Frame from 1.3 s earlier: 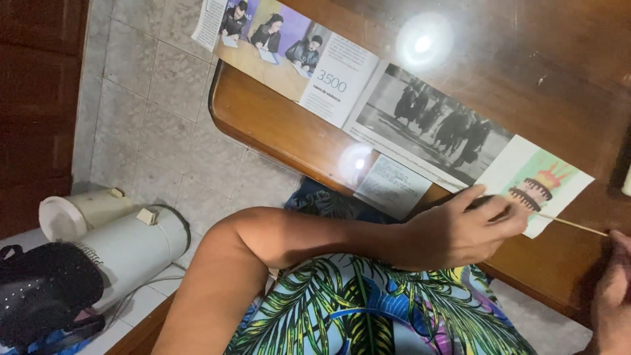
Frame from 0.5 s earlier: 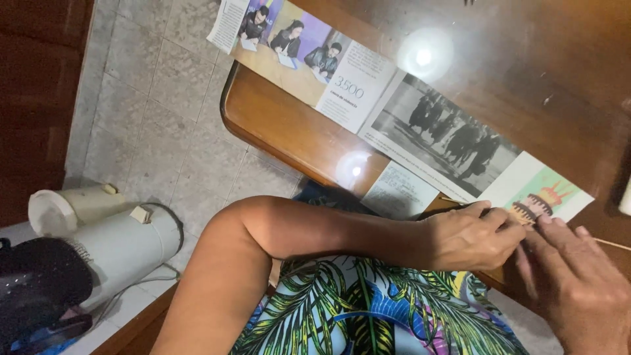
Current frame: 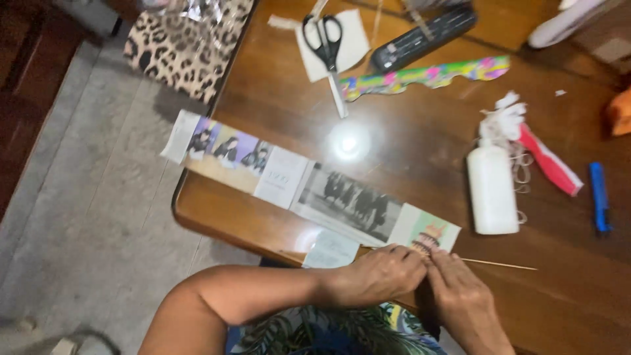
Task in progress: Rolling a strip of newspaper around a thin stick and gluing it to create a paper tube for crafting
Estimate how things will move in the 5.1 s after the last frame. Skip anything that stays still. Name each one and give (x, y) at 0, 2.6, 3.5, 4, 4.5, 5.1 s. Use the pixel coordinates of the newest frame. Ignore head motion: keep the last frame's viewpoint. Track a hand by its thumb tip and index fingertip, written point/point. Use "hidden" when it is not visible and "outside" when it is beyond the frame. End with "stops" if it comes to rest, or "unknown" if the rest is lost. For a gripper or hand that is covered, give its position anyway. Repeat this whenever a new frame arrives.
newspaper strip: (308, 189) (311, 181) (320, 186) (316, 184) (327, 185) (321, 183)
left hand: (412, 268)/(417, 267) (422, 250)/(432, 248) (424, 252)/(430, 250) (423, 255)/(427, 255) (428, 258)/(431, 256) (426, 254)/(429, 249)

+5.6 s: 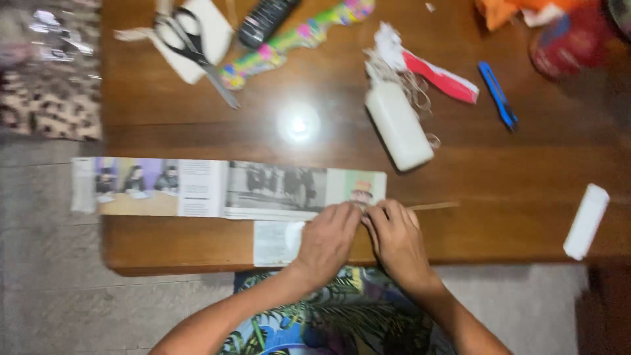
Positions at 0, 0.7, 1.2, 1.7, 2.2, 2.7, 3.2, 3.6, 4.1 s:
thin wooden skewer: (385, 209) (379, 209) (381, 209) (379, 207) (378, 208) (378, 197) (380, 196) (378, 193) (379, 188)
left hand: (349, 222)/(356, 212) (335, 221)/(349, 212) (336, 227)/(348, 212) (333, 239)/(350, 211) (341, 227)/(340, 191) (344, 222)/(339, 186) (340, 218)/(337, 183) (332, 205)/(325, 172) (329, 198)/(328, 169)
right hand: (363, 220)/(366, 212) (361, 210)/(367, 212) (361, 208)/(371, 213) (354, 219)/(359, 209) (344, 229)/(349, 210) (343, 226)/(347, 203) (346, 227)/(348, 200) (341, 227)/(345, 197) (340, 222)/(344, 192)

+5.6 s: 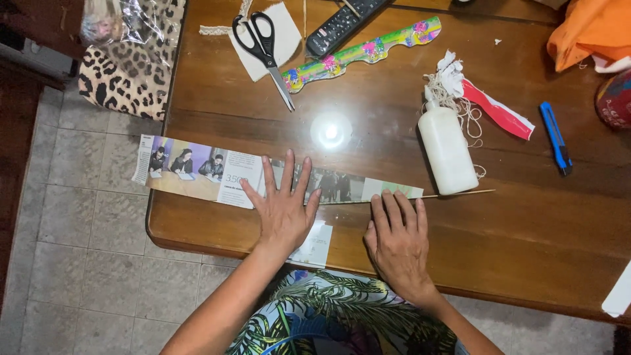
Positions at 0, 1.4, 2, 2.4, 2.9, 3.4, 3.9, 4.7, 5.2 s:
newspaper strip: (271, 180) (274, 180) (274, 179) (272, 180) (265, 181) (262, 178) (263, 178) (254, 172) (254, 173)
thin wooden skewer: (409, 197) (418, 192) (409, 197) (386, 196) (384, 195) (384, 191) (383, 190) (385, 182) (381, 179)
left hand: (318, 192)/(309, 159) (345, 215)/(366, 196) (351, 212)/(366, 196) (352, 209)/(361, 196) (336, 206)/(330, 177) (314, 194)/(305, 166) (298, 189)/(288, 162) (295, 183)/(280, 156) (294, 183)/(285, 157)
right hand: (372, 222)/(374, 198) (471, 191)/(467, 188) (452, 191)/(449, 194) (375, 215)/(376, 197) (360, 212)/(363, 195) (352, 213)/(365, 189) (354, 209)/(361, 186) (352, 203)/(361, 181) (346, 200)/(354, 177)

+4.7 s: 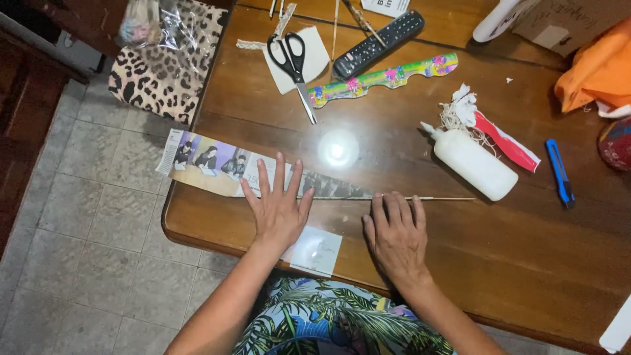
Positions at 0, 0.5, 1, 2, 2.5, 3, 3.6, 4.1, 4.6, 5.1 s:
newspaper strip: (276, 177) (276, 178) (265, 166) (284, 87) (270, 86) (263, 78) (261, 111) (261, 110) (259, 117) (263, 114)
thin wooden skewer: (399, 198) (396, 195) (387, 198) (353, 210) (361, 212) (375, 201) (466, 166) (462, 181) (465, 169) (451, 176)
left hand: (313, 191)/(301, 165) (312, 191)/(305, 166) (315, 184)/(313, 182) (286, 107)/(280, 95) (263, 102)/(257, 88) (274, 111)/(265, 99) (293, 139)/(284, 127) (304, 147)/(290, 131) (304, 150)/(287, 135) (316, 156)/(300, 144)
right hand: (366, 215)/(377, 195) (361, 212)/(371, 190) (368, 198)/(368, 194) (346, 220)/(351, 211) (372, 227)/(361, 232) (395, 226)/(396, 222) (547, 183)/(554, 173) (547, 189)/(540, 192) (540, 184)/(547, 175) (529, 177)/(524, 183)

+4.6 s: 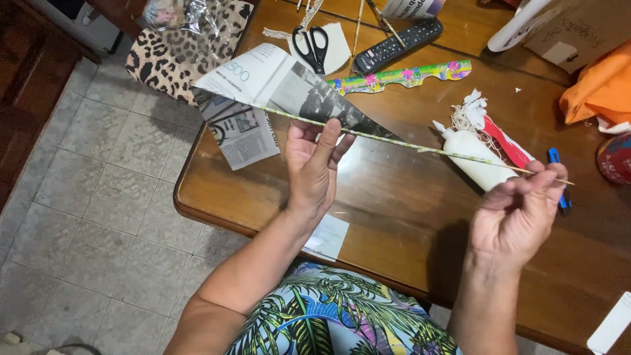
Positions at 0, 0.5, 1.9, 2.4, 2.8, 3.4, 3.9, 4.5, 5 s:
newspaper strip: (291, 91) (295, 88) (313, 98) (315, 101) (315, 111) (406, 56) (350, 161) (366, 169) (404, 179)
thin wooden skewer: (478, 160) (464, 166) (485, 178) (497, 174) (500, 185) (546, 149) (497, 238) (508, 247) (536, 260)
left hand: (333, 123)/(316, 110) (344, 131)/(328, 120) (323, 123)/(328, 130) (331, 132)/(329, 136) (332, 134)/(329, 134) (372, 113)/(371, 104) (353, 180)/(353, 184) (373, 191)/(370, 196) (350, 176)/(346, 166)
right hand: (549, 176)/(555, 168) (539, 169)/(533, 174) (589, 198)/(572, 206) (588, 201)/(600, 194) (600, 205)/(594, 210) (603, 221)/(606, 215) (572, 268)/(576, 254) (583, 283)/(589, 281) (628, 334)/(624, 319)

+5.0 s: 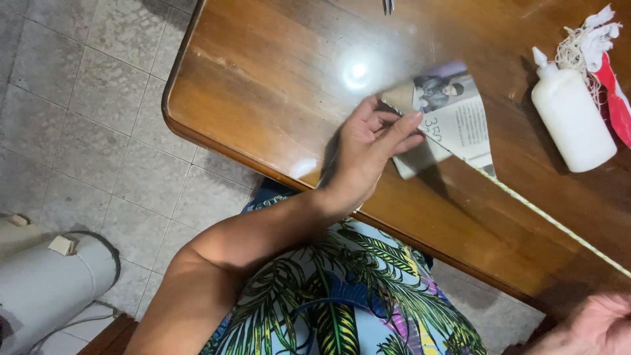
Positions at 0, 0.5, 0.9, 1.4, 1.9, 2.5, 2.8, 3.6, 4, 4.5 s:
newspaper strip: (454, 123) (433, 96) (416, 89) (392, 85) (400, 75) (391, 81) (383, 75) (335, 60) (380, 104) (324, 97)
thin wooden skewer: (562, 229) (554, 223) (545, 217) (518, 208) (526, 203) (513, 200) (513, 206) (610, 115) (581, 183) (581, 183)
left hand: (412, 122)/(404, 104) (390, 95)/(377, 85) (385, 96)/(368, 84) (391, 97)/(360, 55) (389, 95)/(364, 48) (385, 105)/(363, 52) (377, 103)/(350, 45) (317, 88)/(281, 39) (368, 153)/(365, 112) (218, 78)/(222, 35)

